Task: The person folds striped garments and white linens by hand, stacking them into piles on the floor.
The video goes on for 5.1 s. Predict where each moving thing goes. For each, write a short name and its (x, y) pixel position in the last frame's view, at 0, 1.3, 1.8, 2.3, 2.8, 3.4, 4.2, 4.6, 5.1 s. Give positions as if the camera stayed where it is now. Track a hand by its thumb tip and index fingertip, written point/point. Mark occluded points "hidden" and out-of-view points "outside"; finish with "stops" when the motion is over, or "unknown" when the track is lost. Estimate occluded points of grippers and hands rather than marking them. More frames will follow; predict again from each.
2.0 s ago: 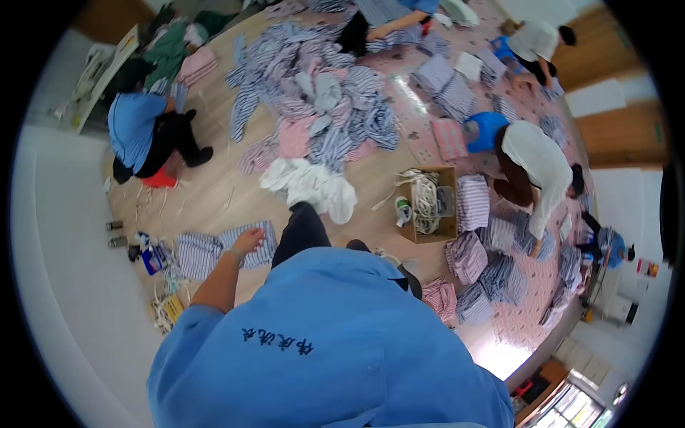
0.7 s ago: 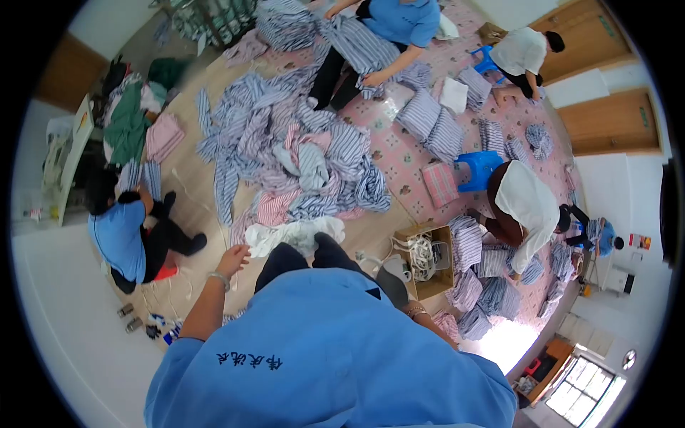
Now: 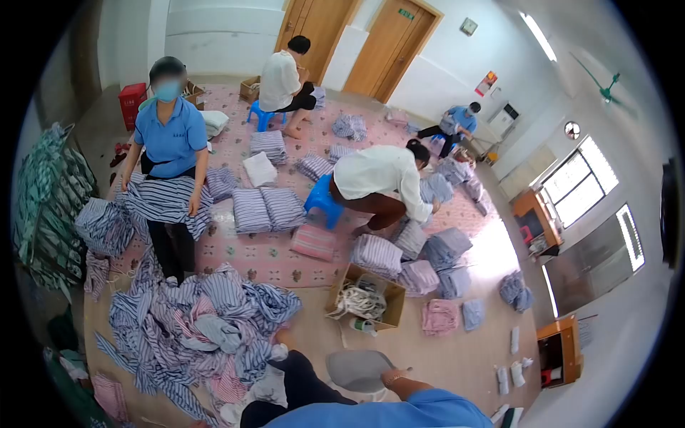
large white linen sheet: (257, 394) (257, 394) (257, 394) (257, 394) (257, 394) (279, 407) (252, 385) (276, 360) (292, 398)
small grey stool: (360, 370) (349, 372) (318, 390) (318, 390) (318, 390) (344, 372) (340, 381) (340, 381) hidden
left hand: (202, 418)/(208, 423) (221, 412)/(224, 413) outside outside (302, 413)/(306, 416) (315, 377)/(310, 369) (302, 388)/(299, 388) (308, 403)/(295, 406) (365, 414)/(359, 417)
right hand: (382, 381)/(383, 381) (375, 383)/(375, 382) (375, 352)/(373, 349) (334, 374)/(334, 371) (301, 383)/(305, 381) (266, 392)/(257, 393) (267, 389)/(263, 388) (340, 385)/(331, 386) (349, 398)/(342, 398)

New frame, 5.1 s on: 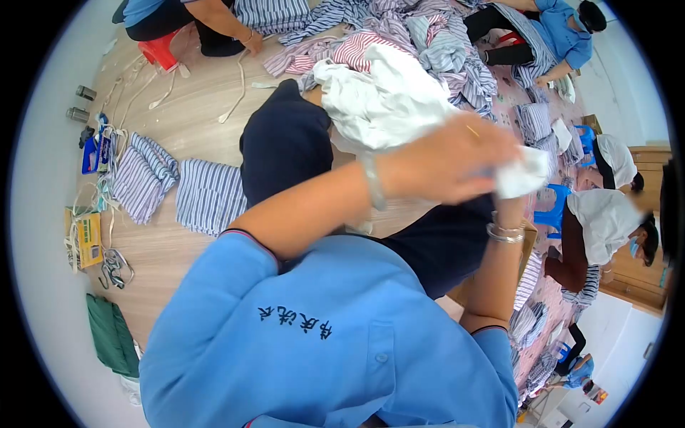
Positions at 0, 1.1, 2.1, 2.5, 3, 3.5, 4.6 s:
large white linen sheet: (391, 105) (454, 132) (527, 153) (402, 140) (372, 165) (568, 216) (380, 154)
left hand: (482, 177)/(499, 144) (338, 96)/(355, 86) unknown
right hand: (495, 155)/(501, 134) (586, 275)/(584, 268) (650, 248)/(650, 239) (497, 282)/(492, 290) (432, 266)/(416, 263) unknown

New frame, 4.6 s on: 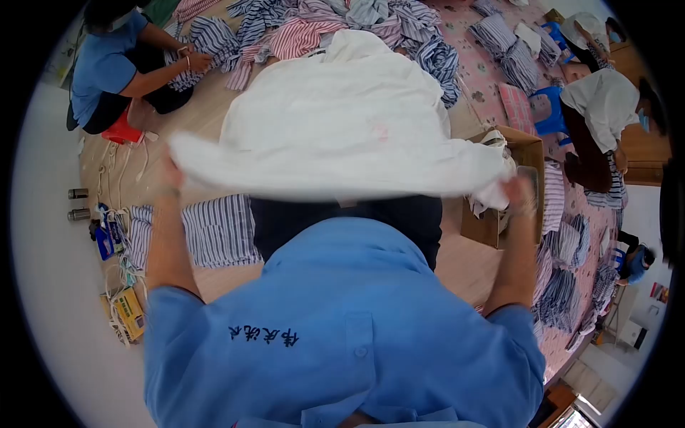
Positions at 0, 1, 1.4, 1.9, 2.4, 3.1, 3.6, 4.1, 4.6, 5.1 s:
large white linen sheet: (337, 128) (333, 162) (339, 165) (352, 163) (381, 93) (333, 165) (333, 151) (324, 138) (340, 134) (345, 131)
left hand: (175, 153)/(179, 143) (188, 232)/(198, 222) (189, 216)/(201, 208) (204, 226)/(217, 218) unknown
right hand: (516, 171)/(511, 167) (476, 262)/(469, 256) (501, 242)/(482, 228) (444, 245)/(432, 260) (644, 126)/(638, 113) (456, 270)/(460, 278) (430, 115)/(431, 122) (560, 92)/(553, 93) (485, 194)/(470, 215) (496, 207)/(487, 199)

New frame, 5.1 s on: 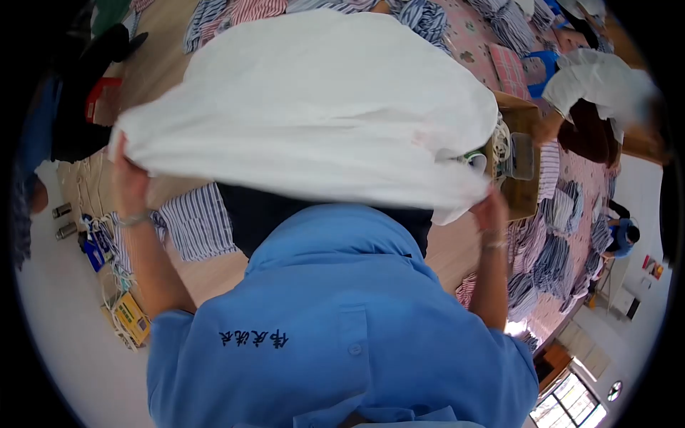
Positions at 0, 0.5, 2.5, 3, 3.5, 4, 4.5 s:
large white linen sheet: (316, 112) (376, 38) hidden (329, 218) (284, 224) (320, 84) (349, 61)

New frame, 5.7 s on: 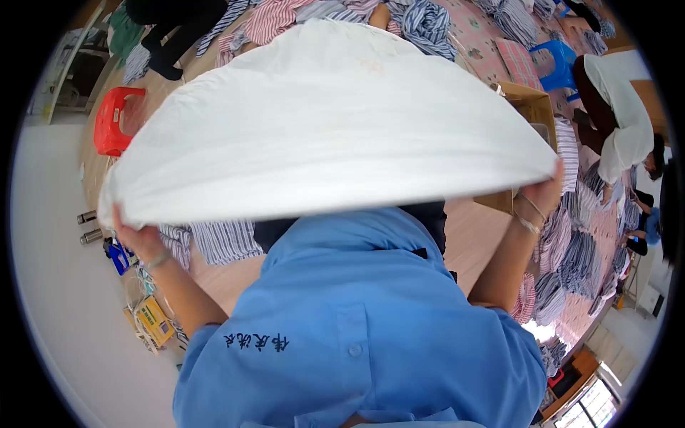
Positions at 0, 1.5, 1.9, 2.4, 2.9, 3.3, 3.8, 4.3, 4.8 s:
large white linen sheet: (332, 134) (359, 100) (333, 138) (321, 103) (316, 110) (301, 121) (283, 108) (282, 114) (245, 55)
left hand: (116, 206)/(123, 189) (160, 175)/(166, 168) (183, 175)/(198, 169) (186, 188)/(202, 180) (189, 183)/(201, 175) (200, 191)/(218, 187) (219, 106)/(218, 82) (196, 121)/(200, 106) (127, 132)/(126, 120)
right hand: (557, 161)/(547, 149) (545, 143)/(540, 136) (462, 65)/(459, 59) (388, 14)/(388, 11) (428, 63)/(433, 66) (310, 43)/(316, 43) (320, 114)/(318, 117) (310, 48)/(317, 53) outside

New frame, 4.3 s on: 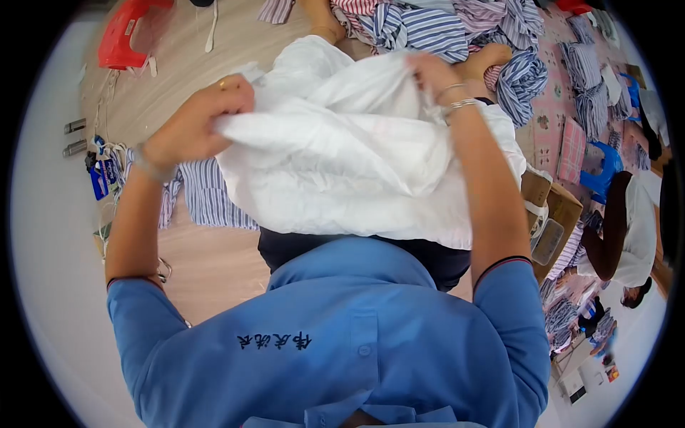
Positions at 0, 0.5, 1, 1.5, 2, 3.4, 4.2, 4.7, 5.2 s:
large white linen sheet: (348, 150) (395, 202) (386, 300) (533, 198) (478, 271) (433, 159) (400, 174) (385, 252) (379, 216)
left hand: (230, 135)/(240, 114) (148, 320)/(125, 272) (163, 304)/(149, 276) unknown
right hand: (407, 58)/(409, 64) (577, 77)/(581, 56) (498, 350)/(508, 325) unknown

